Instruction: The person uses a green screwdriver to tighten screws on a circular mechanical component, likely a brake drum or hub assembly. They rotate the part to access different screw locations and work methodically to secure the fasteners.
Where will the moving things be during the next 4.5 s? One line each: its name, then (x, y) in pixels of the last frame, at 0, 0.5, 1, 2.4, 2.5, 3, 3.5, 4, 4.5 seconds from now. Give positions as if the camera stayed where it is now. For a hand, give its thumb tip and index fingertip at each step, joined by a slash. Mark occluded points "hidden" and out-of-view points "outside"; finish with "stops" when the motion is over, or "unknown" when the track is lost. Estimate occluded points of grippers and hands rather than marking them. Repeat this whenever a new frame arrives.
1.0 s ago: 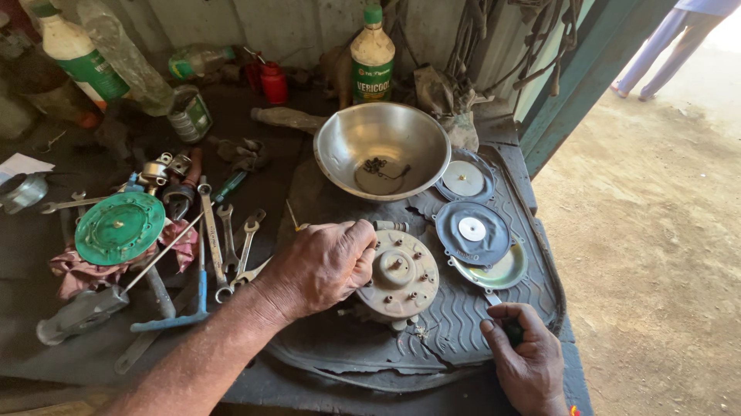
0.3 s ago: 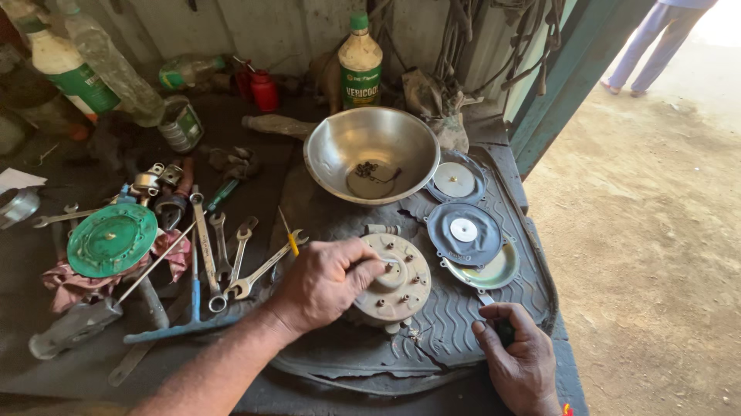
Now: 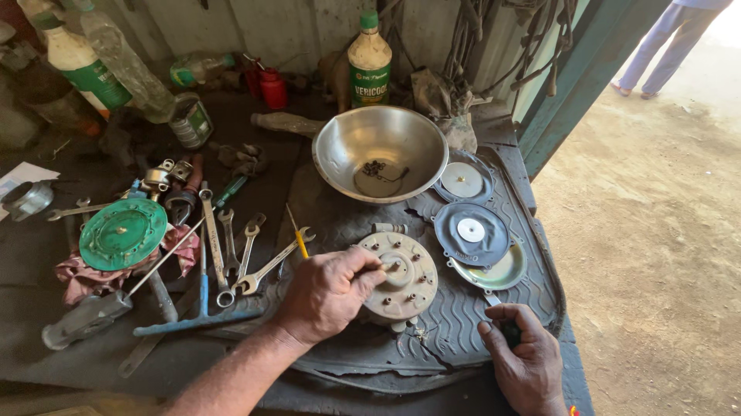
green-handled screwdriver: (508, 332) (499, 317) (438, 267) (405, 272) (397, 256) (360, 276) (386, 230) (350, 271) (498, 314)
thin metal hex key: (383, 267) (381, 269) (381, 270) (372, 271) (371, 272) (369, 259) (367, 247) stops
left hand: (381, 274)/(374, 266) (374, 285)/(368, 277) (377, 283)/(371, 276) (375, 282)/(373, 270) (376, 286)/(373, 271) (360, 272)/(357, 258) (375, 264)/(369, 253) (368, 268)/(367, 255) (375, 253)/(375, 245)
right hand: (483, 325)/(491, 314) (490, 311)/(491, 279) (470, 252)/(463, 248) (433, 280)/(441, 252) (424, 241)/(435, 218) (342, 340)/(323, 314) (401, 217)/(416, 196) (338, 327)/(313, 305) (496, 296)/(505, 283)

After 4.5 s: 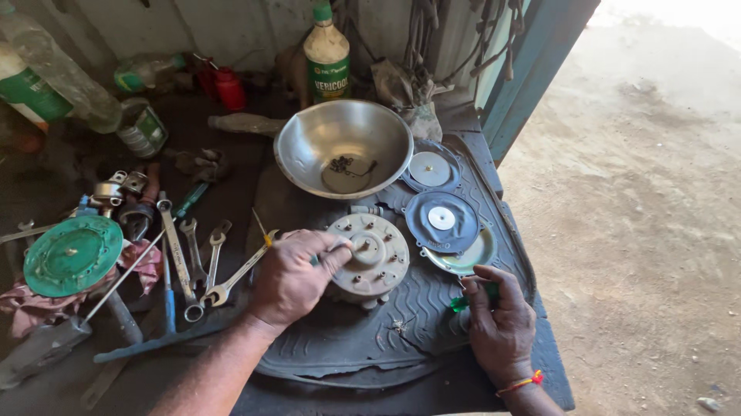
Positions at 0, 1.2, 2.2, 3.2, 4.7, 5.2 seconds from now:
green-handled screwdriver: (472, 299) (474, 296) (413, 218) (420, 204) (402, 265) (382, 266)
thin metal hex key: (338, 246) (377, 265) (372, 263) (363, 263) (367, 264) hidden
left hand: (347, 251)/(347, 243) (376, 271)/(367, 265) (368, 279)/(363, 266) (364, 279)/(359, 268) (369, 277)/(364, 267) (362, 283)/(369, 271)
right hand: (470, 282)/(477, 269) (470, 281)/(479, 265) (429, 240)/(414, 209) (432, 228)/(418, 198) (422, 262)/(439, 245) (331, 242)/(345, 205)

